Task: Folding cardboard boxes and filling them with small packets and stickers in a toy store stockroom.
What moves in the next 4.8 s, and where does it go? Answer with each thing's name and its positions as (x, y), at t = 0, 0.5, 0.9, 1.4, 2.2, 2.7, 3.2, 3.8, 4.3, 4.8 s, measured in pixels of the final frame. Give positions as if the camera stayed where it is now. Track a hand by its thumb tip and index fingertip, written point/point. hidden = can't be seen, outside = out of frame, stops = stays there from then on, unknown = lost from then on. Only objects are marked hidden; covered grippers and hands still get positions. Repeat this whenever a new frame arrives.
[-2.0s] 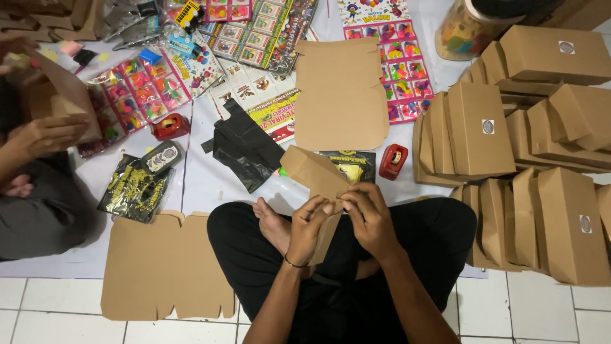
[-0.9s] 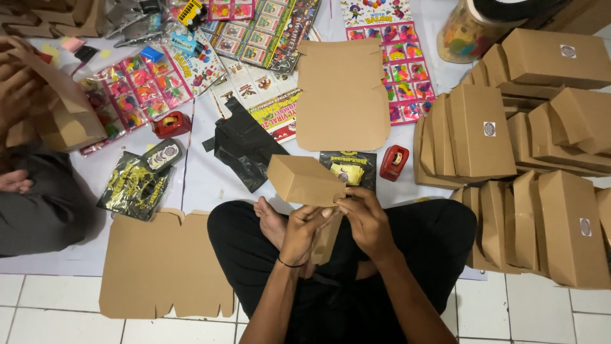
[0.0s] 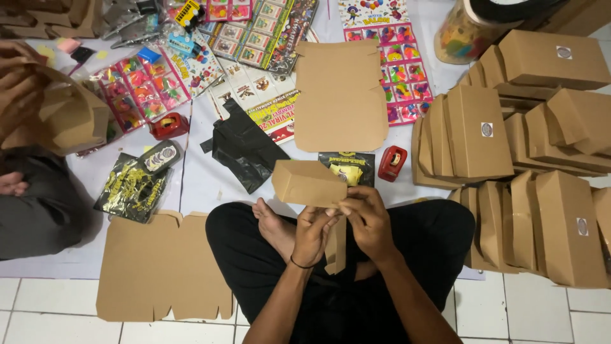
brown cardboard clamshell box: (313, 192) (302, 207) (307, 198) (307, 192) (305, 186) (301, 189) (302, 187) (299, 187) (294, 181) (292, 179)
left hand: (331, 215)/(326, 193) (326, 223)/(324, 205) (330, 210)/(327, 188) (324, 206)/(318, 192) (318, 199)/(308, 203) (313, 196)/(312, 184) (302, 191)/(284, 179) (331, 205)/(326, 193) (338, 209)/(326, 187) (337, 214)/(326, 193)
right hand: (344, 205)/(338, 201) (346, 212)/(340, 199) (342, 216)/(338, 193) (326, 229)/(331, 197) (321, 228)/(338, 194) (333, 219)/(339, 198) (328, 243)/(340, 202) (337, 222)/(347, 203) (348, 211)/(347, 201) (352, 205)/(345, 202)

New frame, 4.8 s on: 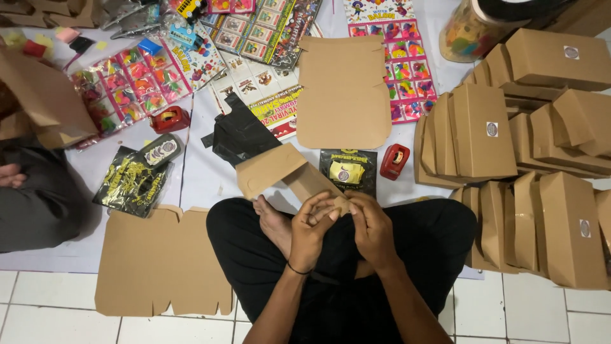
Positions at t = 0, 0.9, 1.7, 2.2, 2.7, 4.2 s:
brown cardboard clamshell box: (292, 178) (286, 190) (287, 191) (287, 190) (286, 187) (292, 182)
left hand: (337, 213)/(326, 191) (331, 219)/(319, 211) (332, 218)/(319, 204) (333, 214)/(335, 213) (331, 210)/(335, 212) (329, 206)/(334, 205)
right hand: (353, 204)/(345, 201) (342, 209)/(340, 208) (344, 206)/(341, 204) (344, 206)/(341, 205) (340, 209)/(337, 207) (342, 203)/(335, 203)

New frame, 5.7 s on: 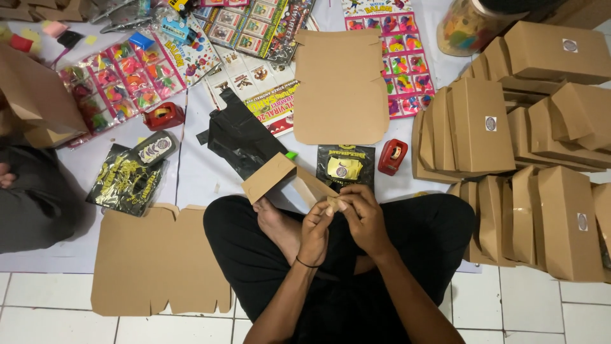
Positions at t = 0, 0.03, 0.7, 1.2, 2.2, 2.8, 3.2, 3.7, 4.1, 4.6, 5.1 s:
brown cardboard clamshell box: (289, 181) (289, 181) (286, 179) (289, 180) (287, 178) (295, 175) (302, 183) (300, 175) (338, 176) (338, 198) (334, 202)
left hand: (330, 210)/(334, 203) (330, 209)/(333, 202) (327, 206)/(331, 199) (331, 204)/(336, 196) (332, 203)/(329, 190) (299, 193)/(296, 174) (325, 207)/(310, 181) (294, 179)/(294, 158) (272, 176)/(269, 167) (296, 179)/(295, 175) (292, 179)/(275, 184)
right hand: (341, 201)/(337, 204) (340, 201)/(336, 203) (335, 201)/(333, 197) (338, 200)/(334, 199) (331, 210)/(339, 187) (333, 203)/(339, 179) (340, 204)/(345, 186) (335, 200)/(345, 175) (395, 171)/(406, 155) (399, 179)/(401, 160) (380, 185)/(372, 179)

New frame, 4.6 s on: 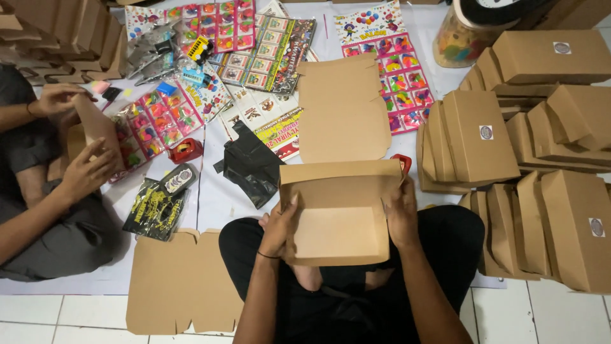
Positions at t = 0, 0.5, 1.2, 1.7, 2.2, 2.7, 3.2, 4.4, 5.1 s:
brown cardboard clamshell box: (339, 212) (338, 217) (341, 231) (343, 221) (324, 173) (345, 145) (346, 131) (342, 128) (340, 124)
black plastic bag: (251, 164) (251, 164) (251, 164) (251, 164) (251, 164) (251, 164) (251, 164) (252, 163) (310, 187)
left hand: (298, 197)/(299, 193) (296, 197)/(283, 204) (307, 223)/(301, 209) (312, 211)/(294, 209) (296, 179)/(286, 171) (315, 176)/(310, 164) (317, 161)/(314, 152) (276, 188)/(275, 180) (304, 176)/(312, 171)
right hand: (396, 190)/(397, 172) (381, 197)/(374, 192) (381, 211)/(372, 219) (376, 203)/(376, 202) (371, 203)/(376, 191) (377, 177)/(380, 173) (378, 158)/(380, 159) (371, 161)/(386, 150) (329, 199)/(332, 168)

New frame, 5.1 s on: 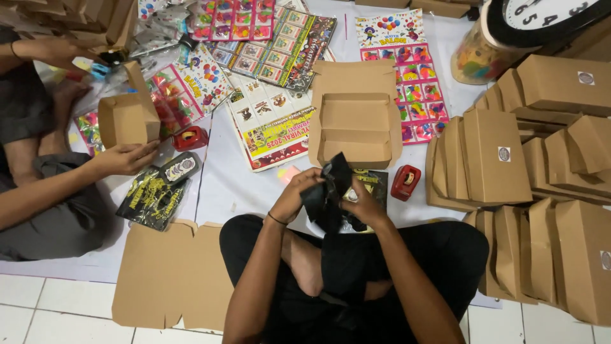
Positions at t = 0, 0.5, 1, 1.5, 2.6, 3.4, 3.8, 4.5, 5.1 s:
black plastic bag: (327, 193) (339, 185) (343, 184) (339, 210) (334, 215) (316, 232) (314, 229) (330, 205) (328, 191)
small green packet: (302, 183) (302, 183) (302, 183) (302, 183) (302, 183) (299, 180) (300, 183) (345, 178) (348, 206)
left hand: (317, 179)/(325, 176) (307, 191)/(299, 171) (330, 219)/(336, 202) (329, 216)/(324, 222) (311, 228)/(310, 200) (314, 235)/(317, 215) (312, 234)/(316, 216) (317, 213)/(307, 187) (312, 208)/(298, 172)
right hand: (336, 204)/(343, 173) (356, 184)/(356, 193) (363, 179)/(357, 183) (336, 226)/(340, 191) (368, 224)/(349, 217) (306, 188)/(307, 176) (305, 189)/(310, 177) (352, 175)/(341, 176) (343, 212)/(350, 200)

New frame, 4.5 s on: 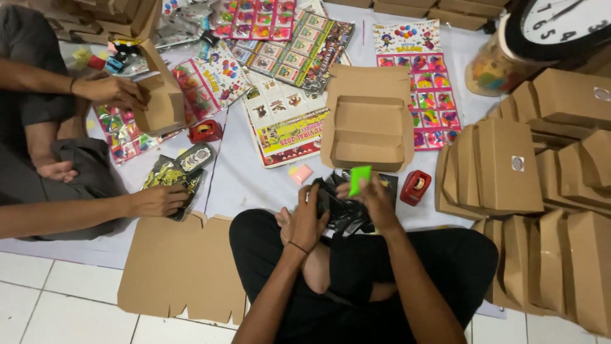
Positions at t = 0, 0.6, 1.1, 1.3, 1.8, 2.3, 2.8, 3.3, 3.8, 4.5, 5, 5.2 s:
black plastic bag: (342, 205) (338, 190) (345, 194) (359, 190) (371, 208) (382, 223) (379, 230) (379, 230) (356, 194) (334, 207) (352, 211) (352, 216)
small green packet: (360, 179) (357, 207) (380, 200) (356, 203) hidden hidden hidden hidden hidden hidden hidden hidden
left hand: (325, 214)/(317, 188) (321, 209)/(309, 173) (333, 218)/(321, 174) (344, 225)/(342, 181) (401, 272)/(408, 255) (360, 211)/(350, 193) (350, 229)/(350, 215) (346, 217)/(348, 206) (324, 197)/(322, 188) (335, 205)/(333, 204) (311, 193)/(309, 185) (291, 202)/(280, 203)
right hand: (363, 178)/(351, 179) (351, 215)/(359, 203) (370, 207)/(376, 195) (350, 210)/(358, 200) (361, 208)/(360, 204) (390, 220)/(389, 213) (409, 234)/(410, 224) (398, 219)/(400, 208) (424, 198)/(428, 191) (337, 214)/(343, 195) (376, 209)/(375, 191) (396, 210)/(389, 191)

